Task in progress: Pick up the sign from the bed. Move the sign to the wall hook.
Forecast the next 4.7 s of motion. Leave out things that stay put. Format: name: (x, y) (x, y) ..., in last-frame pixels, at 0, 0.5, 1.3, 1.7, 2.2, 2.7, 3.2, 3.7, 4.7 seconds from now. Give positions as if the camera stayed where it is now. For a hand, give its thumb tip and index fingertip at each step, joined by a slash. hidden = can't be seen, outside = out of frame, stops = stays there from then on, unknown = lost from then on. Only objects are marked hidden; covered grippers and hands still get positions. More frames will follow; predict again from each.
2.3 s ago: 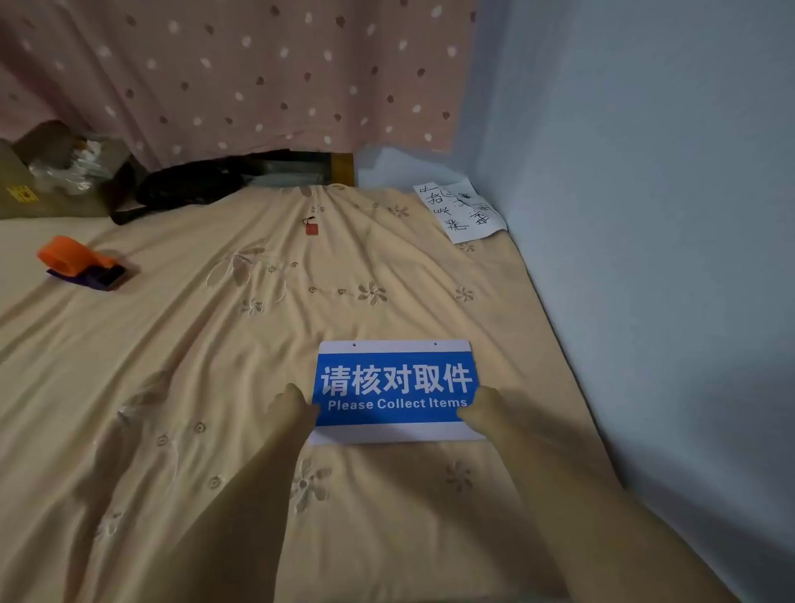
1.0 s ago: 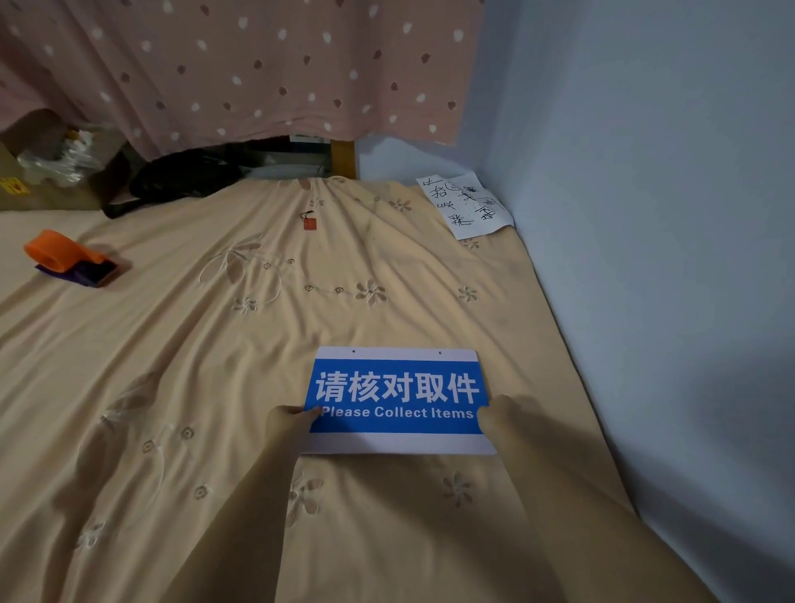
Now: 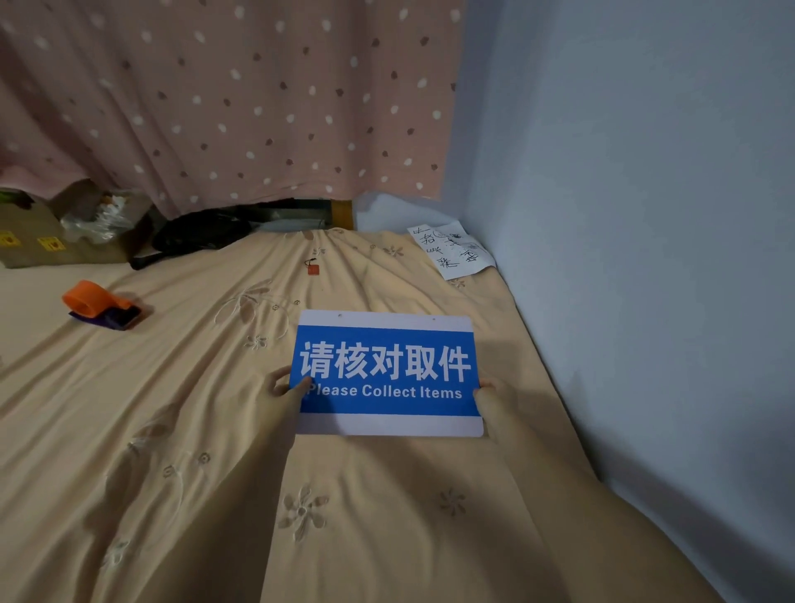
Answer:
blue and white sign: (388, 372) (376, 332) (374, 203) (388, 179) (438, 180) (588, 221) outside hidden hidden
left hand: (310, 379)/(296, 369) (288, 341)/(270, 329) (233, 219)/(212, 207) (239, 186)/(217, 173) (295, 176)/(282, 156) (403, 195)/(391, 169) (646, 250)/(616, 201) outside unknown
right hand: (478, 392)/(466, 389) (485, 362)/(473, 356) (540, 240)/(530, 223) (562, 221)/(553, 212) (636, 262)/(630, 239) outside unknown

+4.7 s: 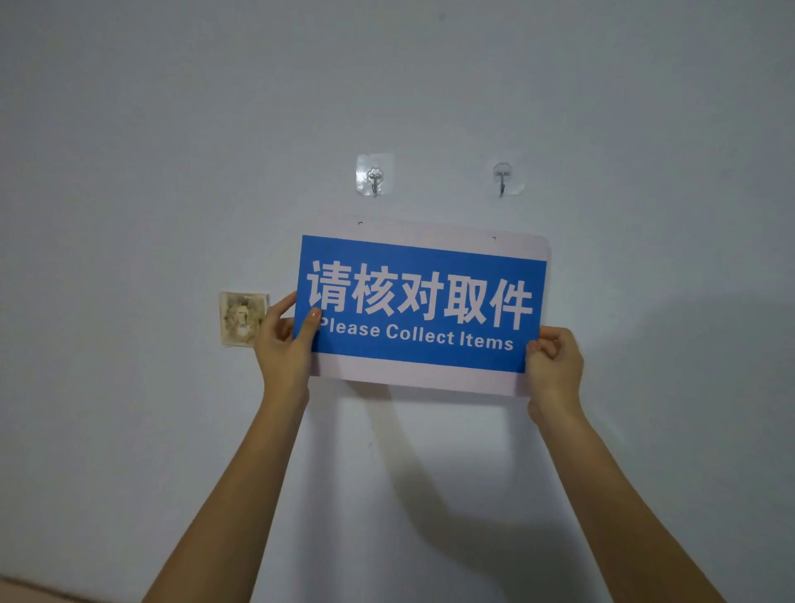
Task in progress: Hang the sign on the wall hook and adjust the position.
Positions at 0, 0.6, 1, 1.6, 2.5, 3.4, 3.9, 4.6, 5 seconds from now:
blue and white sign: (420, 305) (421, 266) (424, 252) (435, 238) (432, 253) (437, 263) (430, 269) (427, 263) (433, 260)
left hand: (313, 306)/(296, 291) (320, 269)/(304, 257) (327, 256)/(314, 246) (337, 245)/(326, 235) (331, 252)/(319, 245) (334, 262)/(320, 248) (331, 264)/(318, 242) (338, 267)/(333, 242) (347, 266)/(333, 242)
right hand: (535, 340)/(532, 334) (531, 295)/(530, 289) (538, 284)/(535, 271) (559, 255)/(555, 242) (549, 275)/(550, 262) (551, 280)/(552, 263) (543, 299)/(542, 281) (548, 288)/(557, 250) (557, 277)/(561, 239)

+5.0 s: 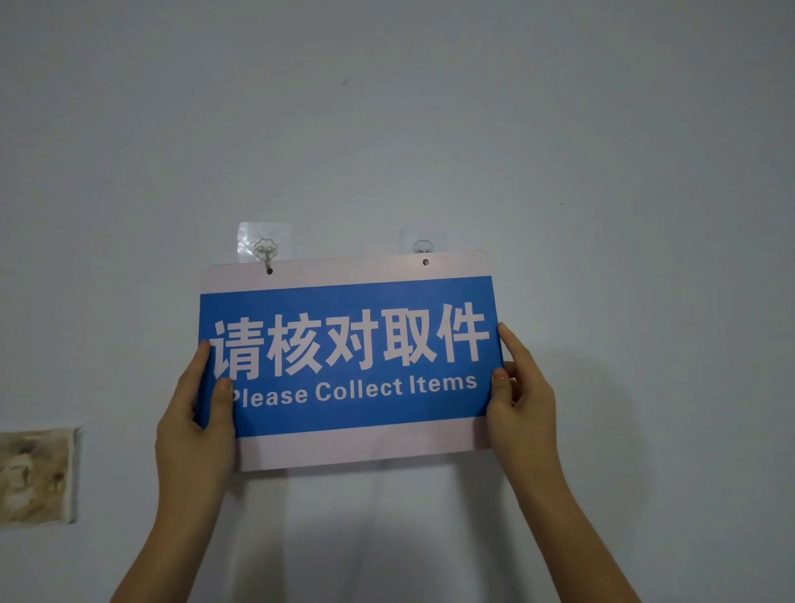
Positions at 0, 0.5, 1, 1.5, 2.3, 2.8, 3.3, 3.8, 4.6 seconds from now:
left hand: (222, 374)/(199, 338) (252, 374)/(202, 339) (256, 373)/(207, 338) (249, 372)/(197, 333) (390, 338)/(358, 274) (400, 344)/(371, 296) (341, 354)/(310, 287) (244, 397)/(196, 360) (219, 444)/(192, 424)
right hand: (498, 370)/(496, 324) (503, 358)/(501, 311) (486, 291)/(499, 263) (485, 281)/(490, 256) (484, 281)/(488, 257) (480, 292)/(488, 266) (482, 298)/(487, 288) (466, 355)/(483, 330) (476, 412)/(481, 407)

